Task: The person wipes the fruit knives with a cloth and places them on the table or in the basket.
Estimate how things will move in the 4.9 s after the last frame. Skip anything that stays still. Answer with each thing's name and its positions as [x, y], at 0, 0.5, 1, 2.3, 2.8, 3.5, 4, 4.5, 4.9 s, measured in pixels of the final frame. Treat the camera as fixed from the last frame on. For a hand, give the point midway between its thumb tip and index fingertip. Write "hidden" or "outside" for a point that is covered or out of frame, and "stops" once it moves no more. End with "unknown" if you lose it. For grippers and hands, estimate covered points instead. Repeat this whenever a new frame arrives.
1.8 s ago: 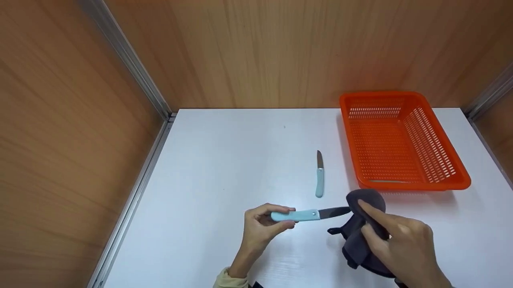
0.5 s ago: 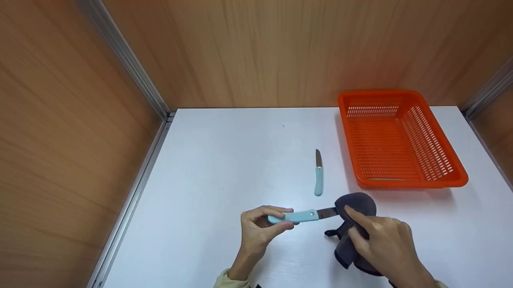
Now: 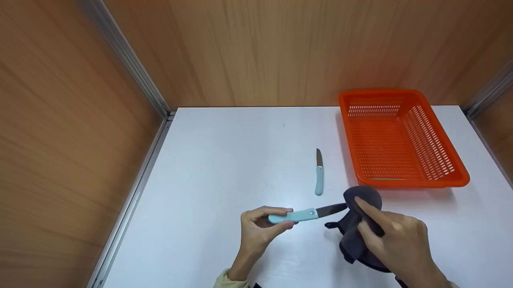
dark grey cloth: [358, 227] [347, 229] [346, 223] [357, 229] [346, 228] [348, 227] [352, 228] [359, 226] [348, 225]
right hand: [357, 212] [343, 217] [329, 224] [356, 217] [334, 221] [339, 218] [348, 213] [360, 209] [341, 212]

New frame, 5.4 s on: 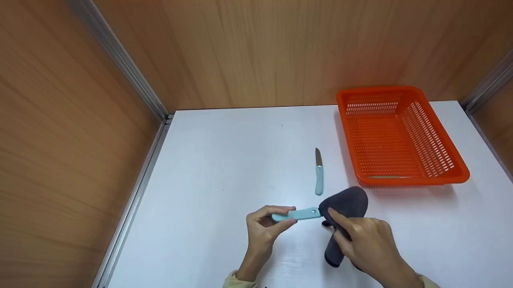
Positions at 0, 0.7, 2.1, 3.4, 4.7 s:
light-blue-handled fruit knife: [311, 213] [302, 209] [377, 156] [392, 164] [389, 167]
dark grey cloth: [343, 224] [354, 229] [376, 246] [381, 243] [382, 243]
left hand: [289, 217] [280, 211] [359, 161] [378, 158] [366, 163]
right hand: [328, 222] [349, 216] [371, 226] [377, 225] [378, 225]

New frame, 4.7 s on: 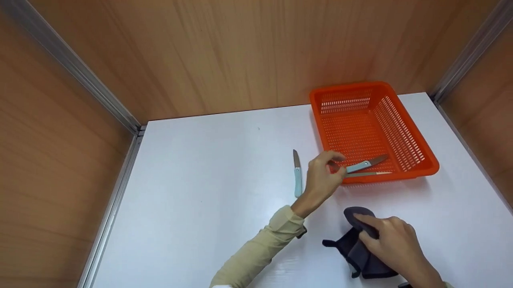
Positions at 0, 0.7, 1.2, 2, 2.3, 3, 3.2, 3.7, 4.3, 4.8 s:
light-blue-handled fruit knife: [297, 173] [298, 172] [300, 175] [288, 173] [287, 175] [290, 187] [294, 196] [300, 208] [298, 213] [292, 218]
dark grey cloth: [360, 243] [355, 242] [354, 242] [355, 242] [354, 237] [351, 225] [348, 223] [332, 226] stops
left hand: [340, 163] [297, 184] [292, 186] [283, 177] [279, 179] [274, 195] [276, 203] [281, 216] [277, 221] [270, 225]
right hand: [355, 225] [349, 224] [350, 225] [352, 223] [354, 215] [353, 203] [350, 199] [326, 209] [321, 215] [328, 213]

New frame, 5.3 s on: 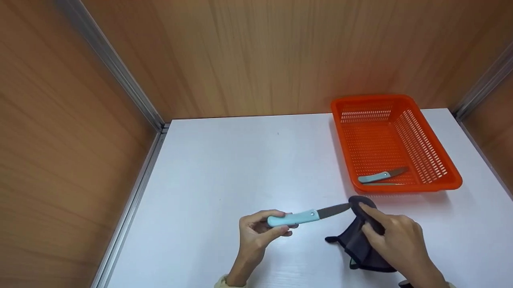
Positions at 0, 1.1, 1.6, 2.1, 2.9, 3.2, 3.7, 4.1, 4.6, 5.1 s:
dark grey cloth: [362, 236] [349, 231] [349, 227] [350, 230] [354, 233] [359, 232] [357, 229] [344, 232] stops
left hand: [283, 221] [295, 219] [295, 219] [290, 221] [280, 218] [280, 218] [284, 219] [288, 220] [289, 224] [285, 225]
right hand: [361, 215] [342, 218] [334, 221] [343, 219] [351, 216] [360, 214] [357, 212] [336, 220] [328, 227] [333, 226]

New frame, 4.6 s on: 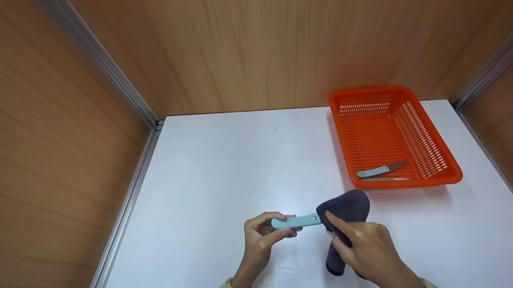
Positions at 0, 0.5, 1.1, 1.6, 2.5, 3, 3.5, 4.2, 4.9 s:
light-blue-handled fruit knife: [312, 219] [308, 221] [302, 224] [302, 221] [313, 220] [307, 220] [302, 218] [296, 218] [298, 211]
dark grey cloth: [342, 228] [342, 231] [349, 237] [357, 230] [342, 230] [344, 234] [353, 237] [354, 239] [355, 232]
left hand: [286, 223] [282, 225] [275, 226] [277, 225] [288, 224] [282, 221] [274, 218] [266, 213] [274, 214]
right hand: [327, 226] [332, 225] [345, 220] [359, 211] [326, 225] [337, 220] [348, 220] [352, 218] [356, 212]

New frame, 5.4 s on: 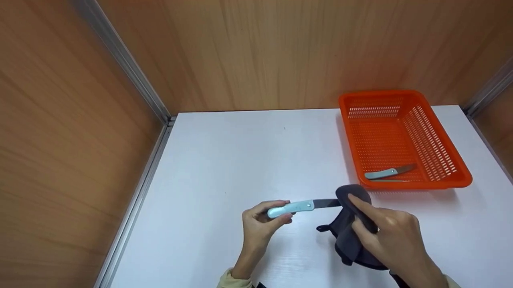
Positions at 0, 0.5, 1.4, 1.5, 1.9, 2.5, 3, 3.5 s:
right hand: [351, 209] [328, 215] [336, 217] [338, 216] [346, 214] [360, 209] [351, 205] [324, 216]

